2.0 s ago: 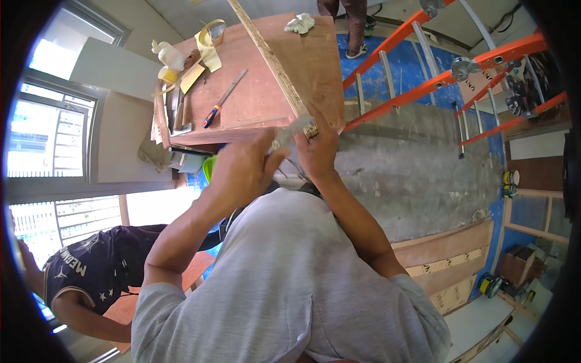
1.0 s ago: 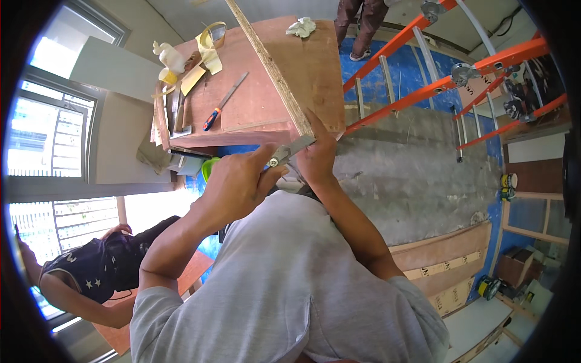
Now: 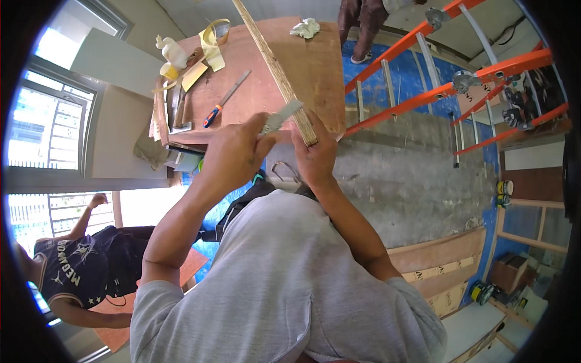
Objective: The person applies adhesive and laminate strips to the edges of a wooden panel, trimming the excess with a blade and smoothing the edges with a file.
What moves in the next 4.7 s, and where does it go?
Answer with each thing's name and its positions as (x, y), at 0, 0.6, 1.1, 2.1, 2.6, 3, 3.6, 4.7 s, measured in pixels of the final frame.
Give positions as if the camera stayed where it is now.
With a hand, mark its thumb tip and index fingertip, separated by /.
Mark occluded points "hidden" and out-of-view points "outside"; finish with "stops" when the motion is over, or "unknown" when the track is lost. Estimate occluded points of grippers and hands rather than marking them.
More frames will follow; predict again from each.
laminated wooden panel: (273, 67) (276, 60) (276, 59) (271, 59) (271, 57) (278, 59) (281, 63) (281, 58)
metal utility knife: (275, 121) (289, 140) (287, 124) (250, 44) (251, 43) (274, 77) (279, 99) (299, 131)
left hand: (273, 141)/(268, 126) (276, 155)/(276, 138) (280, 140)/(273, 131) (250, 53)/(240, 58) (249, 52)/(238, 55) (268, 96)/(260, 91) (277, 117)/(265, 111) (290, 149)/(284, 132)
right hand: (295, 134)/(307, 109) (299, 129)/(312, 109) (299, 127)/(312, 109) (298, 130)/(310, 111) (297, 129)/(310, 111) (300, 129)/(312, 113) (301, 125)/(313, 107) (305, 126)/(316, 110)

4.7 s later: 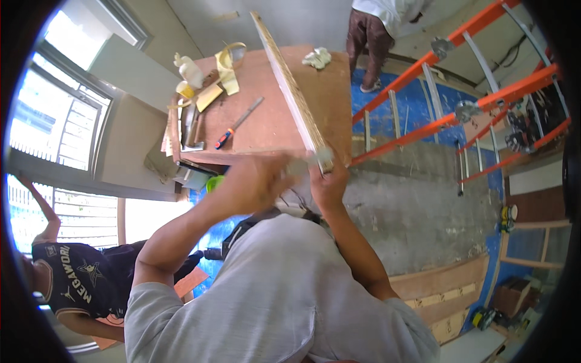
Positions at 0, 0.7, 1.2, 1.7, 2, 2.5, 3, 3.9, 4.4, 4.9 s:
metal utility knife: (304, 163) (272, 87) (259, 35) (246, 40) (260, 32) (258, 36) (256, 32) (253, 30) (231, 44) (247, 38)
left hand: (295, 180)/(290, 163) (271, 95)/(262, 94) (279, 49)/(266, 51) (260, 45)/(254, 45) (272, 39)/(265, 38) (272, 41)/(264, 39) (266, 40)/(258, 34) (263, 38)/(252, 27) (242, 43)/(235, 40) (267, 45)/(244, 33)

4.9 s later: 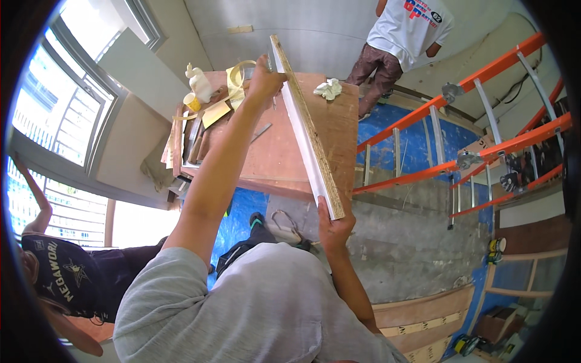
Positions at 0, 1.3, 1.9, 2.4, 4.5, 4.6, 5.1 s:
metal utility knife: (269, 63) (246, 122) (218, 139) stops
left hand: (289, 75)/(266, 57) (243, 133)/(241, 126) (245, 149)/(241, 134) (324, 144)/(340, 121) (318, 176)/(318, 138) (276, 161)/(277, 144) (193, 149)/(178, 150)
right hand: (323, 199)/(332, 188) (378, 196)/(392, 183) (348, 170)/(353, 134) (338, 164)/(349, 125) (342, 148)/(346, 130) (340, 151)/(344, 128) (357, 158)/(359, 142)

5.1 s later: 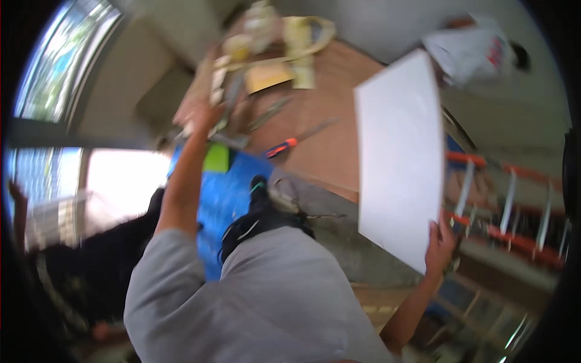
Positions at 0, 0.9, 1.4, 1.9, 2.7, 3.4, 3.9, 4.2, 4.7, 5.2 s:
laminated wooden panel: (399, 159) (402, 163) (404, 163) (417, 181) (410, 190) (346, 162) (335, 177) (349, 178) (349, 180) (361, 170)
wooden sanding stick with dark sandpaper: (203, 86) (175, 111) (215, 131) (338, 172) (390, 236) (364, 203) (308, 207) (317, 213) (327, 227) (330, 203)
left hand: (223, 105)/(199, 100) (166, 126)/(177, 117) (196, 142)/(216, 136) (318, 180)/(327, 165) (387, 220)/(381, 204) (355, 192)/(351, 176) (295, 207)/(291, 192) (310, 217)/(307, 205) (327, 230)/(321, 216) (330, 200)/(326, 191)
right hand: (433, 224)/(440, 210) (418, 96)/(429, 73) (422, 89)/(435, 75) (421, 202)/(436, 169) (407, 213)/(409, 177) (350, 194)/(346, 192) (367, 211)/(362, 208) (385, 216)/(386, 208) (400, 202)/(399, 194) (400, 203)/(399, 196)

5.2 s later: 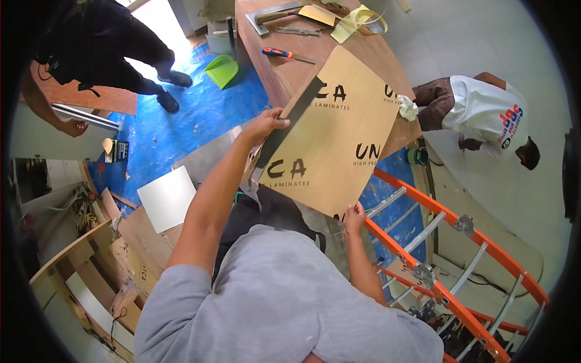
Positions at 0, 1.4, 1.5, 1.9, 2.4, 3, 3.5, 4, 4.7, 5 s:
laminated wooden panel: (334, 132) (293, 126) (292, 129) (292, 130) (298, 123) (306, 121) (310, 130) (307, 121) (306, 123) (303, 114)
wooden sanding stick with dark sandpaper: (289, 120) (281, 185) (285, 187) (289, 193) (290, 179) (270, 176) (273, 172) (275, 172) (275, 172) (273, 168)
left hand: (289, 122)/(292, 117) (290, 195)/(282, 180) (294, 196)/(284, 180) (304, 199)/(290, 184) (299, 185)/(288, 174) (266, 173)/(253, 163) (277, 171)/(268, 160) (283, 177)/(280, 172) (280, 177)/(267, 173) (279, 167)/(266, 164)
right hand: (349, 205)/(352, 199) (362, 112)/(364, 121) (360, 111)/(364, 119) (360, 111)/(359, 109) (362, 109)/(360, 108) (310, 98)/(312, 80) (308, 101)/(313, 79) (309, 100)/(314, 78) (308, 100)/(312, 78) (308, 106)/(312, 82)

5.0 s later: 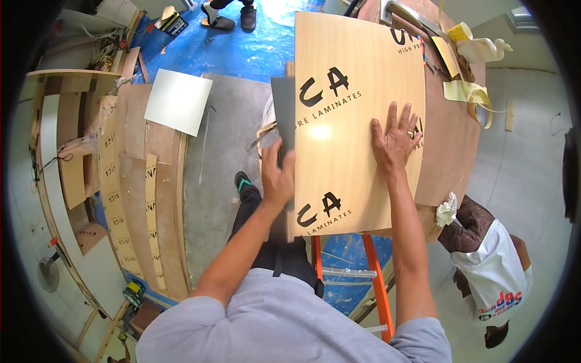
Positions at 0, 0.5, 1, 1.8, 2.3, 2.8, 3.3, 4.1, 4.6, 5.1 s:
laminated wooden panel: (359, 125) (357, 125) (363, 117) (360, 106) (359, 105) (360, 108) (361, 109) (363, 112) (365, 122) (361, 126)
wooden sanding stick with dark sandpaper: (285, 150) (286, 164) (280, 43) (297, 29) (295, 35) (288, 14) (290, 39) (295, 102) (275, 138) (299, 112)
left hand: (292, 154)/(282, 140) (293, 175)/(286, 161) (284, 24)/(280, 25) (303, 12)/(297, 9) (300, 18)/(294, 17) (298, 1)/(292, 2) (291, 34)/(287, 29) (301, 103)/(296, 95) (278, 131)/(274, 117) (304, 96)/(293, 78)
right hand: (371, 121)/(394, 104) (370, 125)/(391, 105) (380, 117)/(397, 103) (328, 18)/(335, 4) (324, 23)/(334, 8) (318, 24)/(325, 7) (320, 23)/(329, 10) (322, 23)/(334, 9) (375, 124)/(394, 101) (347, 145)/(377, 126)

